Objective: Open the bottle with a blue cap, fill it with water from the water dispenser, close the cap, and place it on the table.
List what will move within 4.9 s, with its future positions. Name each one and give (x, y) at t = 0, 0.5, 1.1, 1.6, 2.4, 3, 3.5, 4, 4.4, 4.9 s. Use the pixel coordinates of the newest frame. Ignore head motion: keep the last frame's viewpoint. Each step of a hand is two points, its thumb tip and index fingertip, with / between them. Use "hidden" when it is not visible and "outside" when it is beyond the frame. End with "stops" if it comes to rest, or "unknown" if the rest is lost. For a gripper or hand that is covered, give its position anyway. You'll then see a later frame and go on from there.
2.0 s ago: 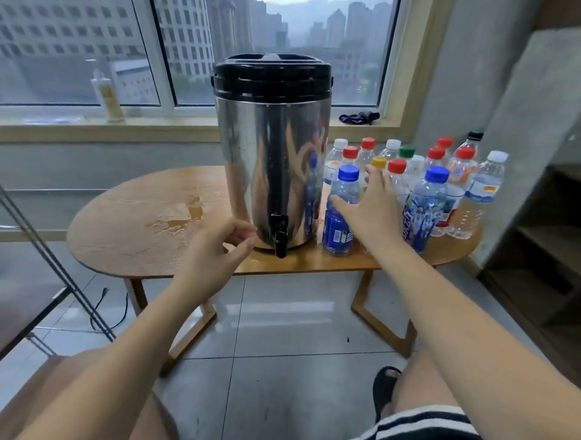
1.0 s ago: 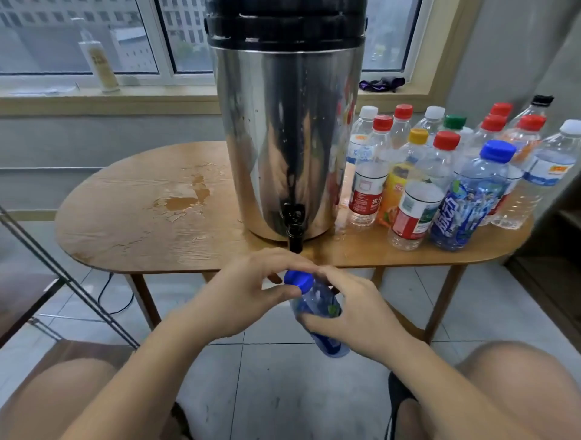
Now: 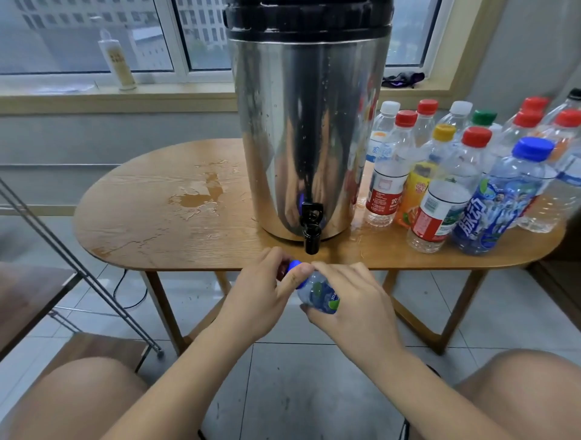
small blue-label plastic bottle: (318, 291) (317, 294) (326, 313) (323, 312) (321, 312) (320, 310) stops
blue bottle cap: (296, 270) (297, 274) (262, 243) hidden hidden hidden hidden hidden hidden hidden
left hand: (309, 264)/(294, 271) (303, 284)/(297, 267) (274, 251)/(266, 238) (291, 223)/(289, 205) (308, 194)/(308, 220) (312, 197)/(312, 225) (310, 198)/(310, 225) stops
right hand: (308, 308)/(315, 267) (301, 312)/(309, 270) (301, 297)/(321, 266) (300, 293)/(319, 265) (299, 293)/(318, 263) (301, 299)/(319, 268) (302, 301)/(318, 268) stops

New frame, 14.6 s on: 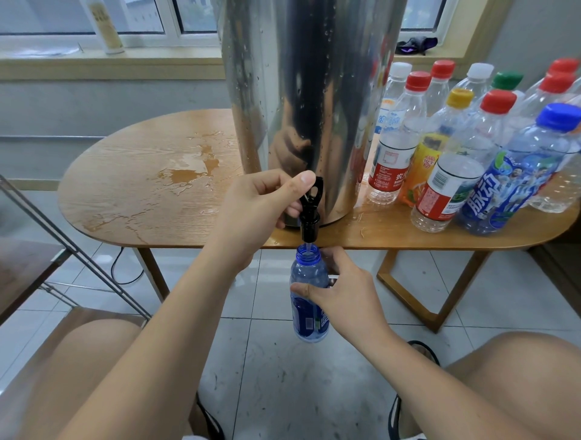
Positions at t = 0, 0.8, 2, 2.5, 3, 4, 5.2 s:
small blue-label plastic bottle: (310, 294) (310, 293) (301, 305) (303, 306) (301, 307) (304, 305) (314, 290)
blue bottle cap: hidden (259, 232) (291, 263) (293, 266) (290, 267) (290, 267) (316, 243)
left hand: (306, 175)/(301, 203) (290, 187)/(288, 199) (298, 268)/(294, 256) (297, 276)/(307, 262) (304, 281)/(301, 258) (303, 284)/(301, 256) (310, 328)/(302, 272)
right hand: (292, 285)/(314, 253) (292, 285)/(314, 253) (283, 303)/(299, 267) (282, 304)/(300, 267) (281, 307)/(297, 269) (283, 302)/(297, 263) (301, 287)/(315, 243)

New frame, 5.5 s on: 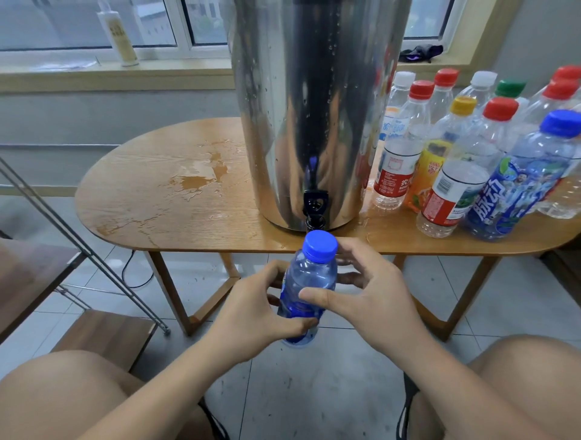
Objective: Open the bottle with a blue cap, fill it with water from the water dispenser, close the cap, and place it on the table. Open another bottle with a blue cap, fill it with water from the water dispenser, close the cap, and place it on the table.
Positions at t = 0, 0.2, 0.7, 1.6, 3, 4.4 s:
small blue-label plastic bottle: (307, 290) (266, 257) (204, 164) (209, 144) stops
blue bottle cap: (320, 246) (260, 200) (188, 110) (195, 94) stops
blue-label plastic bottle with white lettering: (519, 180) (519, 180) (519, 180) (519, 180) (532, 193) (328, 337)
blue bottle cap: (562, 123) (562, 123) (562, 123) (562, 123) (573, 119) (302, 286)
left hand: (312, 321)/(302, 273) (277, 285)/(262, 242) (223, 181)/(199, 162) (224, 203)/(210, 184) (307, 281)/(308, 265) (299, 290)/(314, 270)
right hand: (305, 294)/(318, 244) (309, 298)/(318, 249) (312, 293)/(317, 266) (343, 260)/(349, 238) (508, 200)/(570, 170) (303, 330)/(312, 281)

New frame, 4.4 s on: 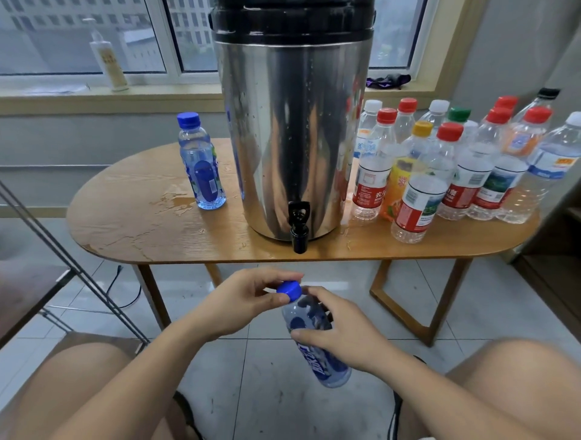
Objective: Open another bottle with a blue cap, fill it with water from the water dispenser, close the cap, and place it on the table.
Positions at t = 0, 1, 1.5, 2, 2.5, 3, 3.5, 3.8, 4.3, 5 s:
blue-label plastic bottle with white lettering: (315, 338) (310, 303) (310, 309) (311, 303) (309, 302) stops
blue bottle cap: (290, 290) (287, 284) (259, 251) (252, 246) (269, 226) hidden hidden hidden hidden hidden
left hand: (287, 295)/(301, 275) (285, 301)/(295, 270) (271, 258)/(263, 247) (262, 245)/(254, 233) (298, 212)/(297, 229) (301, 198)/(288, 232) (298, 201)/(289, 233) (293, 199)/(296, 228) stops
right hand: (292, 331)/(299, 287) (291, 319)/(303, 272) (289, 312)/(305, 269) (292, 300)/(309, 268) stops

